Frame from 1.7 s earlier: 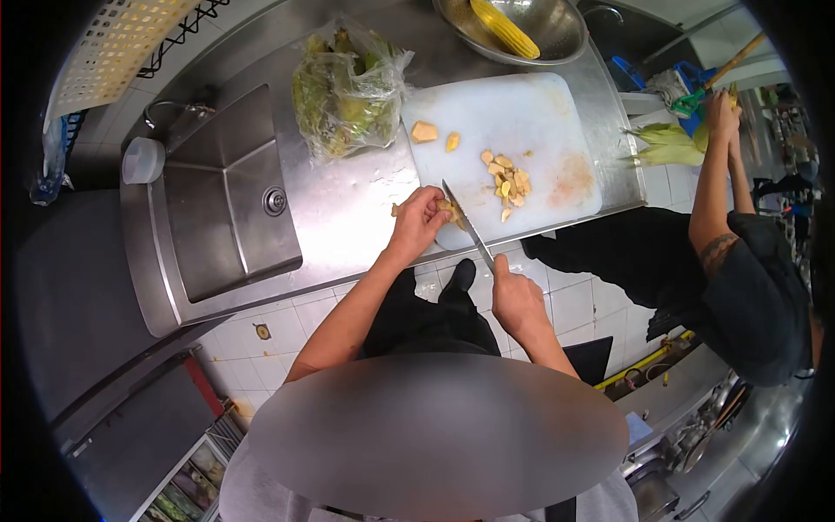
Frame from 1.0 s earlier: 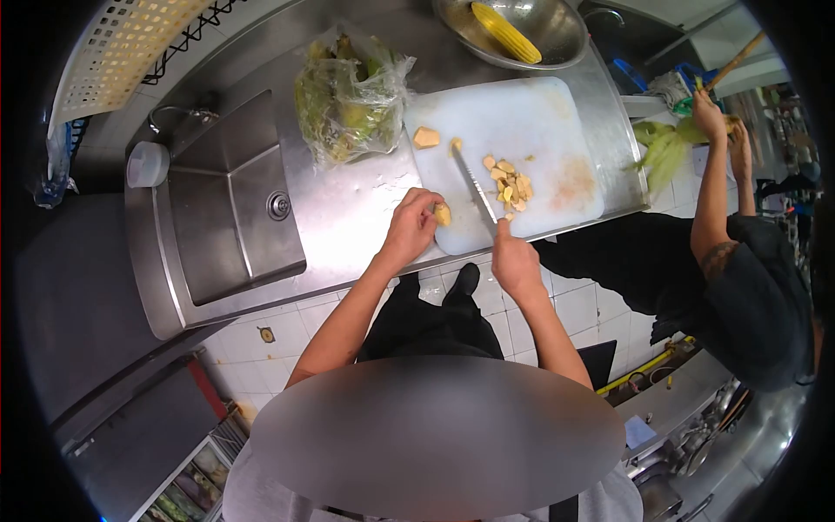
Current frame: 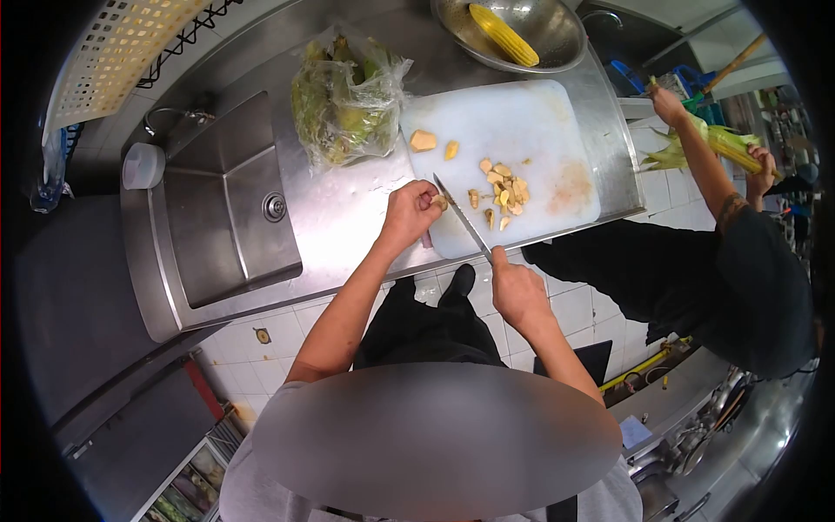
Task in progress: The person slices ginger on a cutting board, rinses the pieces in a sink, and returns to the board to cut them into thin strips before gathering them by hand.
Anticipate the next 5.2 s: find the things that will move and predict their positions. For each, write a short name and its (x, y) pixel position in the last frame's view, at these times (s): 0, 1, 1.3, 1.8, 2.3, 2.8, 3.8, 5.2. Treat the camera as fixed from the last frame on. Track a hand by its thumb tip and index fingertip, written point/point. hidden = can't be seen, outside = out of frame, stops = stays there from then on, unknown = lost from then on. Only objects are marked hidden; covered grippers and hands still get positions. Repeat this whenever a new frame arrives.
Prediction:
cleaver with dark handle: (471, 228) (464, 239) (461, 223) (457, 224) (467, 231) (457, 218) (465, 222) (523, 213)
small peeled ginger piece: (437, 201) (429, 212) (435, 209) (438, 207) (442, 214) (442, 217) (437, 218) (420, 173)
pile of ginger peelings: (504, 189) (504, 189) (504, 189) (504, 189) (504, 189) (504, 189) (504, 189) (499, 206)
left hand: (437, 207)/(435, 199) (427, 215)/(425, 210) (433, 214)/(424, 217) (437, 211)/(430, 213) (443, 223)/(442, 213) (443, 226)/(443, 215) (437, 223)/(434, 210) (489, 210)/(491, 182)
right hand: (506, 281)/(501, 264) (492, 274)/(489, 263) (491, 267)/(489, 253) (484, 265)/(483, 254) (494, 278)/(494, 264) (480, 263)/(480, 247) (486, 253)/(490, 244) (538, 263)/(542, 231)

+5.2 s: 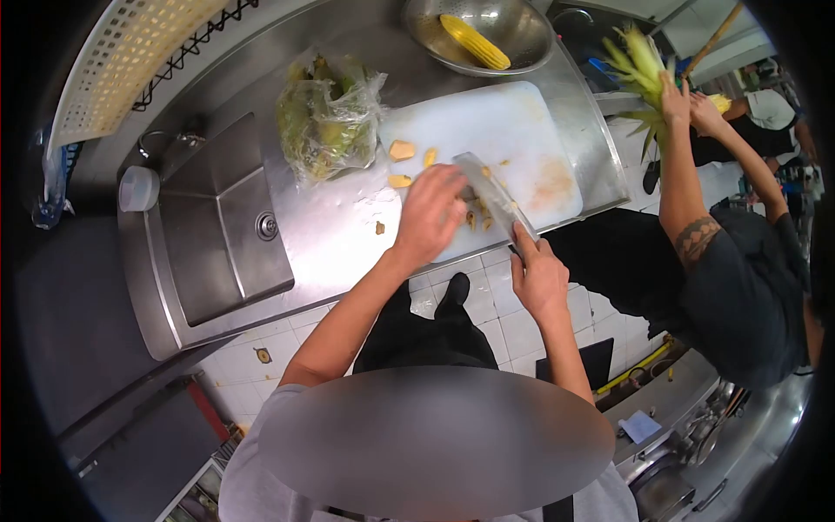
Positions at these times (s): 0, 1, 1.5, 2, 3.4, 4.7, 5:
cleaver with dark handle: (501, 211) (521, 243) (473, 239) (458, 194) (519, 160) stops
pile of ginger peelings: (476, 206) (481, 206) (475, 196) (458, 170) (338, 227) hidden hidden
left hand: (465, 210)/(465, 183) (493, 221)/(491, 175) (488, 195)/(484, 178) (444, 150)/(454, 143) (326, 198)/(343, 189) (505, 151)/(507, 150) (338, 193)/(341, 203)
right hand: (520, 259)/(521, 227) (527, 266)/(519, 262) (470, 253)/(467, 252) (462, 243)/(466, 236) (388, 234)/(383, 230) (499, 165)/(494, 160) (411, 162)/(410, 144)

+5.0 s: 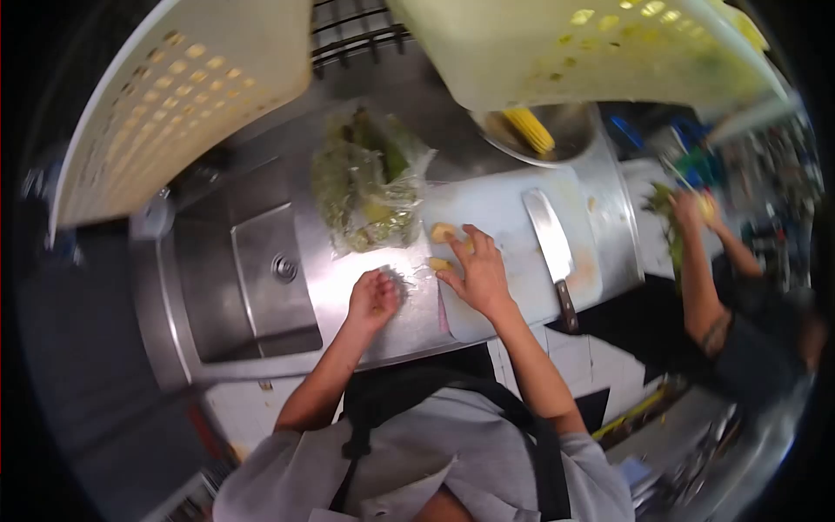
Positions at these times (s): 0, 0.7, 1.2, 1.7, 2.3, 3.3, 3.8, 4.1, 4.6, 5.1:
cleaver with dark handle: (555, 254) (555, 254) (555, 254) (555, 254) (555, 254) (555, 254) (555, 254) (555, 254) (554, 250) (559, 282)
large peeled ginger chunk: (442, 232) (442, 232) (442, 232) (446, 240) (231, 275) (228, 204) (217, 229) (230, 262) (329, 298) hidden
left hand: (377, 268)/(381, 279) (534, 216)/(531, 228) (616, 250)/(619, 224) (448, 259)/(450, 250) (228, 270)/(235, 260) (218, 189)/(219, 187) (214, 219)/(217, 208) (228, 247)/(231, 242) (340, 306)/(343, 295) (495, 256)/(501, 239)
right hand: (460, 256)/(461, 238) (598, 210)/(594, 202) (663, 231)/(653, 218) (461, 243)/(459, 225) (225, 180)/(227, 175) (211, 186)/(218, 179) (228, 160)/(225, 172) (218, 187)/(220, 183) (536, 289)/(544, 265) (559, 333)/(564, 310)

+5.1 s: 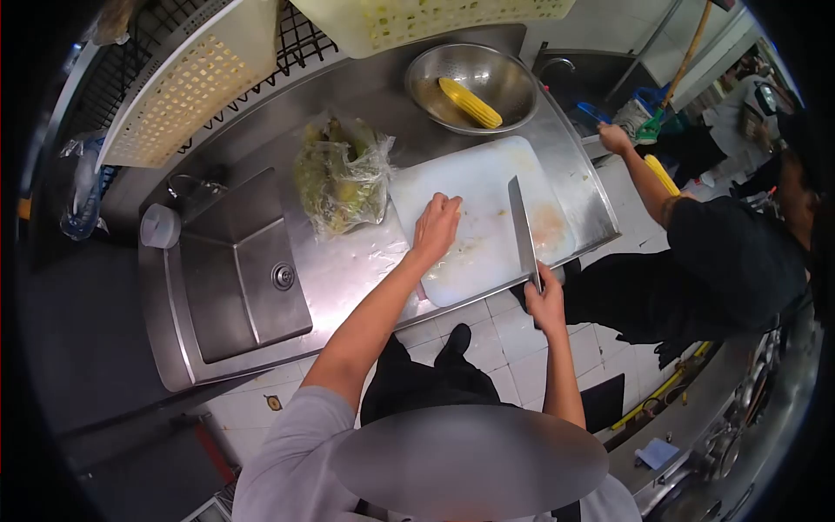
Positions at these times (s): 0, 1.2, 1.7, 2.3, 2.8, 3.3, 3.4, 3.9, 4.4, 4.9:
cleaver with dark handle: (526, 240) (552, 236) (558, 249) (591, 227) (476, 253) (257, 229) (248, 228) (249, 226) (240, 236) (268, 263)
large peeled ginger chunk: hidden (432, 187) (431, 191) (452, 199) (449, 206) stops
left hand: (455, 217)/(457, 201) (437, 189)/(435, 175) (436, 194)/(435, 180) (454, 208)/(456, 192) (275, 209)/(271, 202) (220, 212)/(222, 212) (208, 217)/(211, 215) (194, 222)/(195, 218) (216, 190)/(221, 187) (203, 184)/(206, 182)
right hand: (531, 284)/(532, 262) (554, 265)/(555, 253) (561, 283)/(561, 266) (591, 253)/(593, 241) (481, 306)/(482, 281) (269, 246)/(259, 237) (258, 239)/(249, 234) (257, 239)/(245, 233) (238, 243)/(240, 243) (270, 276)/(275, 271)

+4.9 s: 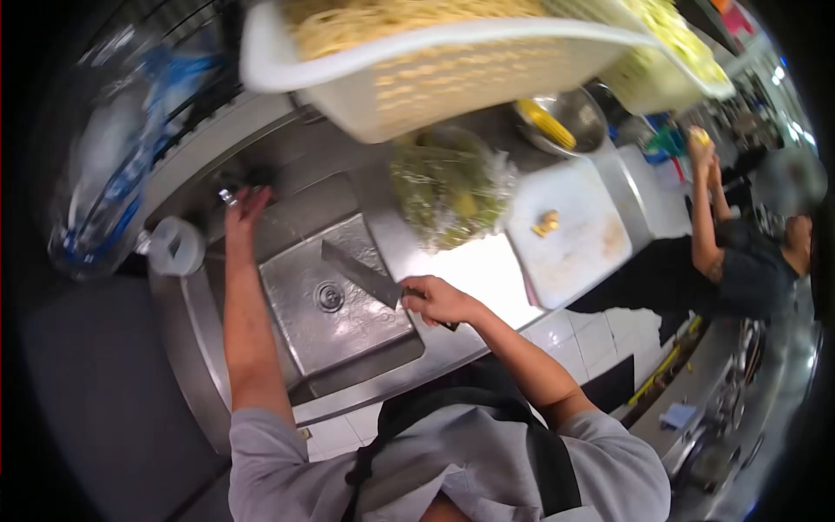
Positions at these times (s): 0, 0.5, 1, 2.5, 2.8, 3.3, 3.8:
cleaver with dark handle: (381, 286) (608, 283) (603, 288) (591, 289) (581, 287) (610, 279) (644, 246)
small peeled ginger piece: hidden hidden (570, 255) (561, 264) (560, 267) stops
left hand: (244, 190)/(248, 187) (531, 258)/(525, 252) (570, 266)/(575, 261) (562, 269)/(559, 262) (561, 272)/(557, 266) (558, 272)/(561, 267) (563, 276)/(563, 269)
right hand: (405, 302)/(400, 295) (609, 308)/(614, 310) (612, 308)/(614, 302) (613, 318)/(611, 310) (599, 317)/(597, 310) (619, 296)/(624, 294) (645, 263)/(646, 264)

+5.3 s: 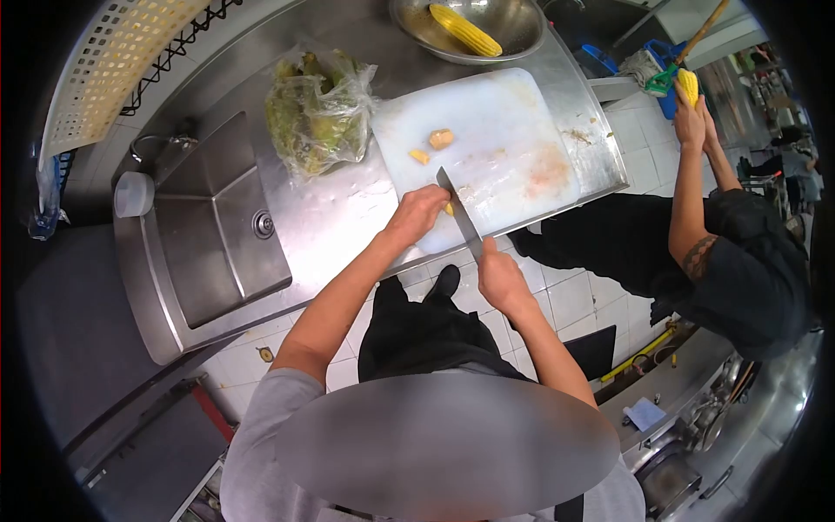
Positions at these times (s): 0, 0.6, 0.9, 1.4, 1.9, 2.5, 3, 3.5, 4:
cleaver with dark handle: (467, 227) (467, 233) (459, 226) (454, 225) (482, 230) (471, 214) (483, 222) (467, 222) (452, 212)
small peeled ginger piece: (447, 207) (440, 211) (441, 211) (440, 212) (455, 201) (455, 200) (466, 194) (477, 188) (477, 188)
small peeled ginger piece: (419, 157) (419, 157) (419, 157) (419, 157) (419, 157) (419, 157) (432, 182) (436, 196) (433, 197)
left hand: (443, 204)/(445, 200) (429, 213)/(434, 209) (431, 213)/(436, 209) (430, 214)/(432, 212) (446, 210)/(450, 206) (446, 204)/(448, 200) (425, 183)/(429, 179) (426, 198)/(433, 193) (425, 202)/(431, 196)
right hand: (488, 265)/(490, 255) (501, 278)/(497, 265) (488, 269)/(487, 258) (478, 268)/(477, 254) (511, 272)/(509, 258) (496, 251)/(497, 239) (495, 248)/(501, 239) (492, 255)/(495, 249) (472, 244)/(477, 239)

